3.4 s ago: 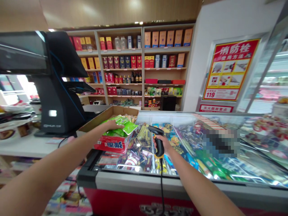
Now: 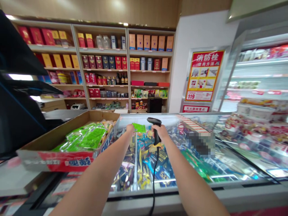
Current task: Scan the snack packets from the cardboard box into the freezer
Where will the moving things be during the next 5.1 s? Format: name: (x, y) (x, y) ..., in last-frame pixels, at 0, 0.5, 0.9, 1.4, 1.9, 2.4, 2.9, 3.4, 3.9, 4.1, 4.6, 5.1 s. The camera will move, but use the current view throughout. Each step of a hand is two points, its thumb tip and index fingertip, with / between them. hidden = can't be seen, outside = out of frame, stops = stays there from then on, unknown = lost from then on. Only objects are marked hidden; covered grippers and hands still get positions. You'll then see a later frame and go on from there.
black and yellow barcode scanner: (156, 129) (152, 132) (148, 134) (148, 135) (152, 132) (148, 136) (148, 136) (148, 136) (161, 127) (162, 126) (155, 130) (152, 132)
green snack packet: hidden hidden (95, 134) (95, 134) (132, 127) (128, 132) (128, 132) (127, 132) (138, 128) (142, 128) (140, 131) (140, 131)
left hand: (136, 123)/(136, 122) (115, 127)/(110, 126) (98, 141)/(89, 137) (87, 135)/(86, 135) (130, 126)/(127, 128) (125, 129)/(124, 130) (126, 130)/(125, 130) (125, 129)/(125, 129) (133, 126)/(133, 128) (138, 125)/(137, 125) (131, 130)/(127, 127) unknown

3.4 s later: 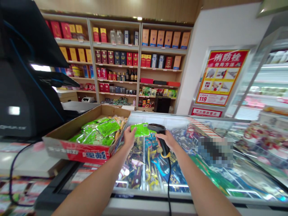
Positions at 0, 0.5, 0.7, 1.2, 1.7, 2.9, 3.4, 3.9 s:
black and yellow barcode scanner: (161, 137) (174, 129) (175, 128) (167, 131) (164, 133) (163, 137) (165, 135) (177, 128)
green snack packet: (140, 130) (149, 127) (153, 127) (154, 131) (154, 131) (154, 131) (154, 131) hidden
green snack packet: hidden hidden hidden (108, 127) hidden (142, 131) (141, 131) (155, 131)
left hand: (137, 127)/(136, 127) (144, 124)/(143, 126) (148, 124)/(147, 124) (143, 128)/(139, 125) unknown
right hand: (156, 135)/(157, 138) (171, 124)/(171, 126) (172, 123)/(172, 124) (164, 127)/(163, 128) (160, 129)/(160, 130) (157, 136)/(158, 138) (160, 131)/(161, 134) (173, 124)/(174, 126)

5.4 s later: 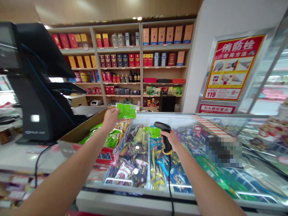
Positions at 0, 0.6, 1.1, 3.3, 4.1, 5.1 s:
green snack packet: hidden (144, 130) (143, 130) (156, 133) stops
green snack packet: hidden hidden hidden (104, 129) (141, 131) (142, 130)

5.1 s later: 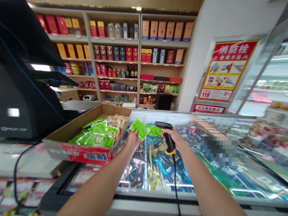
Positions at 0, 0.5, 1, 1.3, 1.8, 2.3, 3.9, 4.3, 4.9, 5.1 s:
black and yellow barcode scanner: (167, 135) (179, 131) (175, 131) (171, 133) (169, 135) (169, 133) (165, 137) (167, 133) stops
green snack packet: (140, 128) (162, 127) (156, 131) stops
green snack packet: hidden hidden hidden hidden (102, 127) (103, 102) (140, 130) (143, 131) (143, 133) (143, 133)
left hand: (139, 129)/(137, 123) (161, 125)/(161, 123) (163, 124)/(161, 121) (120, 114)/(115, 115) (105, 126)/(97, 124) (103, 102)/(101, 101) (138, 126)/(135, 127) (140, 132)/(137, 125) (113, 127)/(107, 127) (109, 130)/(106, 130)
right hand: (162, 130)/(163, 132) (174, 125)/(176, 127) (170, 125)/(173, 129) (164, 129)/(167, 133) (163, 130)/(166, 134) (163, 129)/(166, 133) (159, 133)/(160, 136) (162, 128)/(163, 131) stops

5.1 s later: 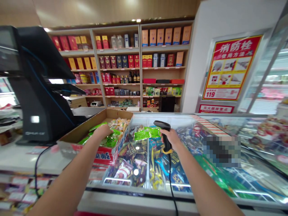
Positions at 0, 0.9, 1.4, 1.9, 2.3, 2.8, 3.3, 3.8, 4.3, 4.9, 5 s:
black and yellow barcode scanner: (165, 134) (165, 134) (164, 139) (164, 138) (164, 138) (167, 134) (173, 129) (169, 131) stops
green snack packet: (111, 136) (146, 131) (143, 132) (143, 133) (143, 133) (146, 134) (160, 135) (159, 140) stops
green snack packet: hidden hidden hidden hidden hidden hidden hidden hidden (105, 131) (143, 125) (147, 128)
left hand: (112, 132)/(109, 133) (144, 126)/(140, 126) (139, 125)/(138, 128) (139, 125)/(138, 128) (139, 126)/(138, 129) (143, 128)/(142, 130) (156, 123)/(155, 121) (140, 132)/(138, 128) (104, 131)/(102, 132) (138, 118)/(138, 120) (142, 120)/(141, 126)
right hand: (160, 130)/(161, 134) (160, 129)/(161, 132) (158, 135)/(159, 138) (158, 135)/(160, 141) (158, 136)/(160, 141) (161, 130)/(163, 135) (169, 124)/(169, 128) (164, 127)/(166, 130) stops

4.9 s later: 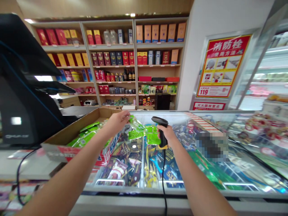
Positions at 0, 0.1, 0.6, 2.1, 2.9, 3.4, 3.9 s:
black and yellow barcode scanner: (162, 130) (162, 130) (159, 131) (161, 131) (167, 127) (163, 129) (161, 129)
green snack packet: (136, 124) (140, 127) (136, 131) (142, 130) (154, 139) stops
left hand: (130, 117)/(130, 119) (135, 119)/(134, 125) (132, 127)/(130, 127) (136, 125)/(137, 123) (154, 124)/(153, 120) (92, 140)/(86, 137) (93, 140)/(86, 139)
right hand: (157, 126)/(158, 129) (157, 126)/(158, 129) (154, 128)/(155, 131) (156, 127)/(158, 130) (162, 123)/(164, 128) (156, 127)/(159, 130) (155, 128)/(158, 131)

